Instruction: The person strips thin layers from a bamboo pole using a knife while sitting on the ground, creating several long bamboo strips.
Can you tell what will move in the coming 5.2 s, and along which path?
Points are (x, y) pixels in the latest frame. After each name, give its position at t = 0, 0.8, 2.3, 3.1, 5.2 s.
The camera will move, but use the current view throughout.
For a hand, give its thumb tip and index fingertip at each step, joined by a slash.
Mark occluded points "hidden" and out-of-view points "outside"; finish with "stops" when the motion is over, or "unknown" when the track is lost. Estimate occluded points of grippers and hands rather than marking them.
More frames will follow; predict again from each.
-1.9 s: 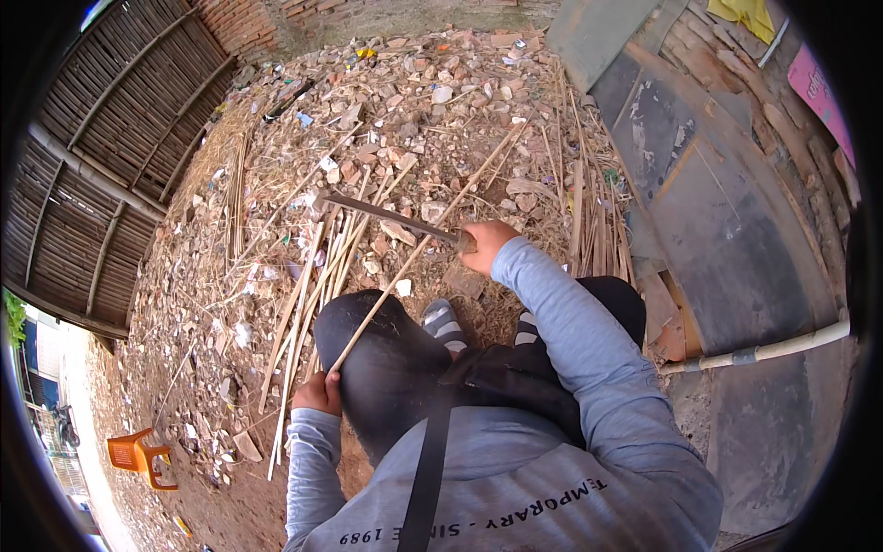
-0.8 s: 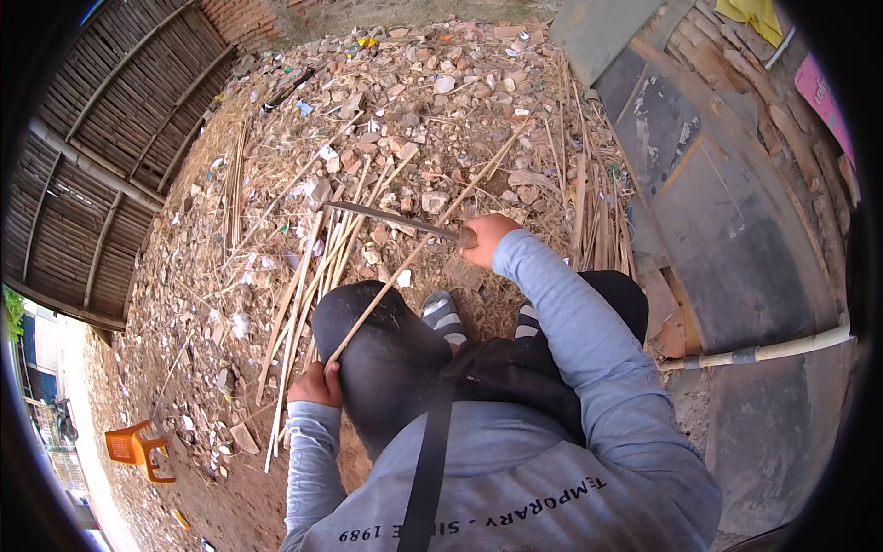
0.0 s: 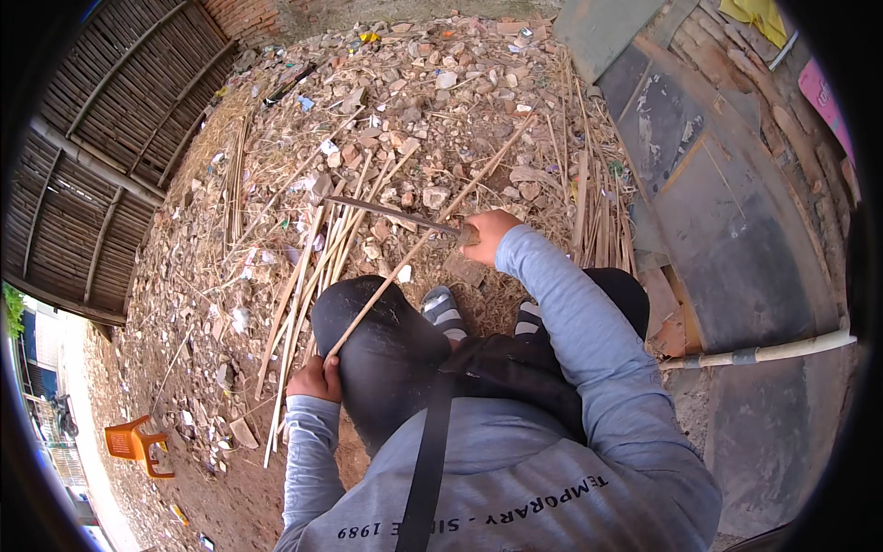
long machete knife: (400, 215) (401, 217) (394, 237) (397, 231) (395, 222)

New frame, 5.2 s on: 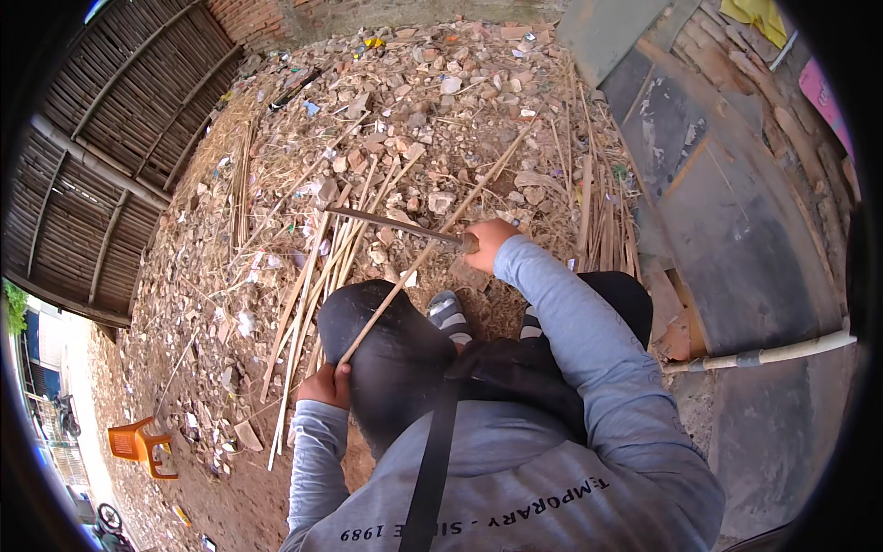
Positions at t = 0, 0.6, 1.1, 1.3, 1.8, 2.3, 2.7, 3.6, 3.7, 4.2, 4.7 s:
long machete knife: (402, 226) (403, 224) (405, 224) (403, 224) (403, 223) (401, 223) (396, 223) (421, 205) (403, 233) (404, 230) (421, 211)
right hand: (467, 256)/(469, 242) (469, 256)/(470, 244) (468, 256)/(469, 242) (465, 260)/(471, 240) (466, 259)/(471, 242) (463, 256)/(468, 236) (464, 250)/(471, 237) (480, 239)/(485, 233) (472, 252)/(476, 243) (472, 254)/(476, 240) (480, 250)/(485, 238)

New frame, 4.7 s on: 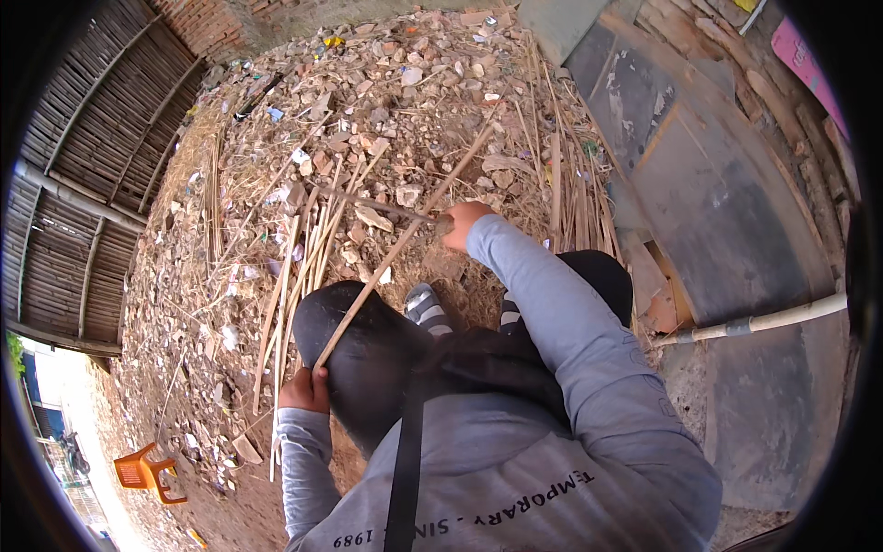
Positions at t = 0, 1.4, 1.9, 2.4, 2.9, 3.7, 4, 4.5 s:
long machete knife: (385, 207) (370, 231) (365, 223) (365, 225) (367, 228) (365, 225) (392, 192) (381, 220)
right hand: (448, 240)/(452, 227) (440, 251)/(442, 237) (437, 251)/(438, 233) (437, 252)/(439, 233) (437, 251)/(439, 232) (430, 248)/(434, 229) (455, 231)/(457, 217) (451, 242)/(451, 227)

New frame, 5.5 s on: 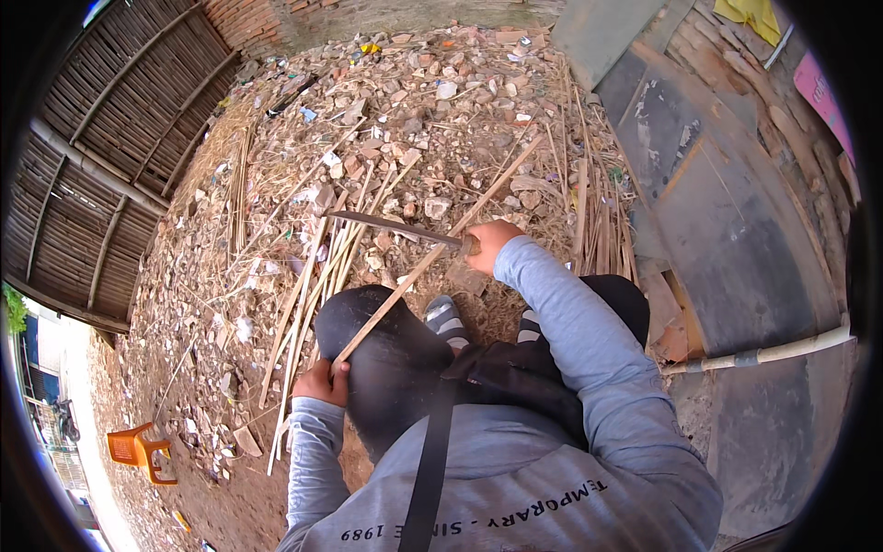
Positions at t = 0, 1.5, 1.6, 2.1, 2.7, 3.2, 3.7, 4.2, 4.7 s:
long machete knife: (402, 228) (406, 232) (406, 232) (406, 231) (403, 231) (404, 231) (410, 231) (402, 250) (434, 205)
right hand: (471, 259)/(473, 243) (469, 265)/(473, 245) (468, 266)/(473, 245) (471, 260)/(472, 249) (471, 260)/(473, 248) (472, 262)/(473, 249) (472, 263)/(473, 246) (473, 268)/(474, 248) (483, 247)/(490, 234)

